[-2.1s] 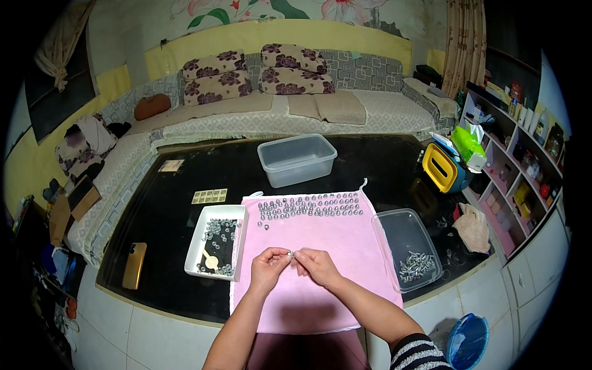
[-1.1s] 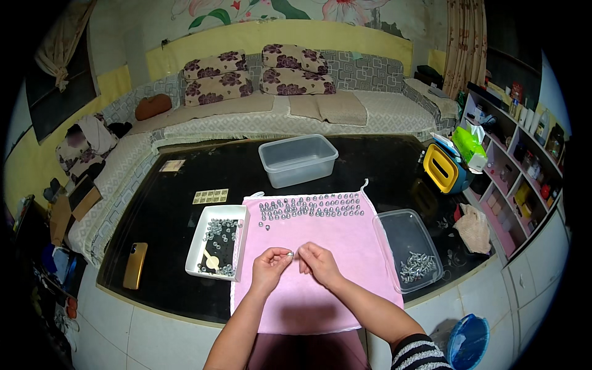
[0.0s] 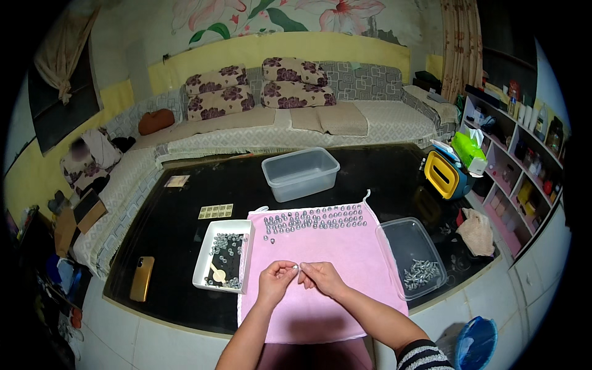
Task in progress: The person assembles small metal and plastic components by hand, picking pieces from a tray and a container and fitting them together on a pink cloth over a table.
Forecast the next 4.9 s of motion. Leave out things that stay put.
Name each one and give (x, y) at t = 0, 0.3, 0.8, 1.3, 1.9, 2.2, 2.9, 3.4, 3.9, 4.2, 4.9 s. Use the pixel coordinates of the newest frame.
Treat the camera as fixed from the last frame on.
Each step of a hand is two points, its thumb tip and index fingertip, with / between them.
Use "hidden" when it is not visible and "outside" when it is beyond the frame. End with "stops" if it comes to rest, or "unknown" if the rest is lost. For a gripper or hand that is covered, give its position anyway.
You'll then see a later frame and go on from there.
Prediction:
silver bolt with nut fitted: (295, 267) (295, 269) (301, 268) (298, 271) (301, 268) (301, 265) (311, 254) (276, 223) (276, 235) stops
left hand: (297, 270)/(294, 266) (299, 275)/(297, 269) (275, 246)/(275, 240) (270, 237)/(270, 237) (269, 237)/(269, 235) (269, 238)/(267, 233) (311, 259)/(310, 252) (275, 226)/(275, 224) (275, 236)/(273, 233) (275, 237)/(273, 234) (292, 278)/(292, 272)
right hand: (303, 266)/(299, 273) (298, 269)/(299, 271) (300, 271)/(301, 269) (299, 273)/(298, 270) (302, 271)/(301, 268) (301, 267)/(302, 264) (312, 250)/(312, 256) (311, 251)/(308, 256) (309, 253)/(307, 257) (310, 254)/(306, 258) (360, 258)/(360, 254)

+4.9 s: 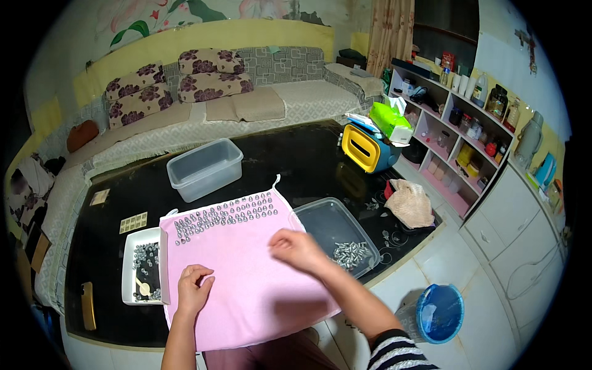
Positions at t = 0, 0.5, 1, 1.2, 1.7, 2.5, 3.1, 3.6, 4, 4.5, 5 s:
small silver bolt: hidden hidden (244, 261) (239, 260) (237, 262) (217, 260) stops
small silver nut: hidden hidden hidden hidden (156, 262) (216, 261) stops
left hand: (212, 279)/(211, 273) (215, 278)/(213, 274) (191, 274)/(190, 269) (156, 271)/(151, 262) (158, 264)/(153, 261) (216, 264)/(216, 258) stops
right hand: (276, 250)/(275, 245) (342, 238)/(343, 238) (247, 264)/(247, 259) (240, 264)/(240, 260) (239, 264)/(239, 261) (219, 260)/(221, 259) stops

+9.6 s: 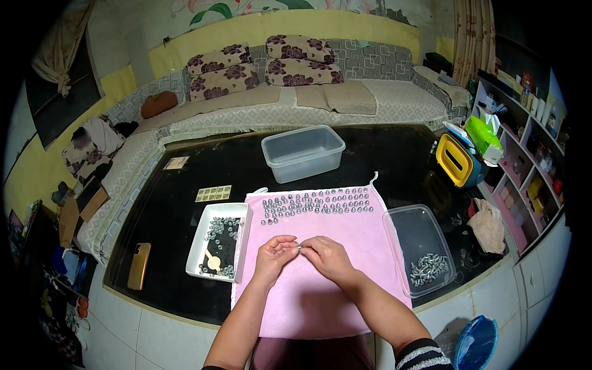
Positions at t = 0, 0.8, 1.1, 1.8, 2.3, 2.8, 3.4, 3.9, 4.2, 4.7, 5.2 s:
small silver bolt: (301, 246) (301, 246) (302, 247) (301, 247) (301, 248) (302, 248) (306, 250) (294, 240) (286, 221) stops
small silver nut: (300, 246) (300, 246) (301, 247) (300, 247) (300, 248) (301, 248) (307, 250) (295, 239) (286, 222) stops
right hand: (303, 251)/(306, 241) (305, 251)/(306, 245) (305, 252)/(305, 246) (304, 253)/(304, 246) (304, 253)/(303, 245) (305, 254)/(304, 245) (310, 252)/(308, 249) (300, 240)/(298, 238) (292, 222)/(291, 218) (287, 219)/(289, 217) (288, 219)/(289, 218)

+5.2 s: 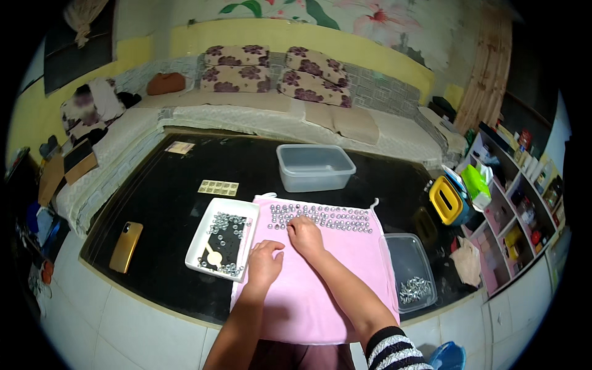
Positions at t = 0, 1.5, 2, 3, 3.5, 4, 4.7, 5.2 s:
small silver bolt: hidden (374, 260) (322, 256) (304, 253) (299, 254) stops
left hand: (279, 252)/(279, 247) (284, 256)/(285, 252) (250, 248)/(249, 241) (287, 252)/(286, 245) (295, 257)/(294, 252) stops
right hand: (288, 226)/(289, 225) (375, 261)/(378, 262) (322, 259)/(323, 257) (305, 256)/(305, 251) (300, 258)/(301, 256) stops

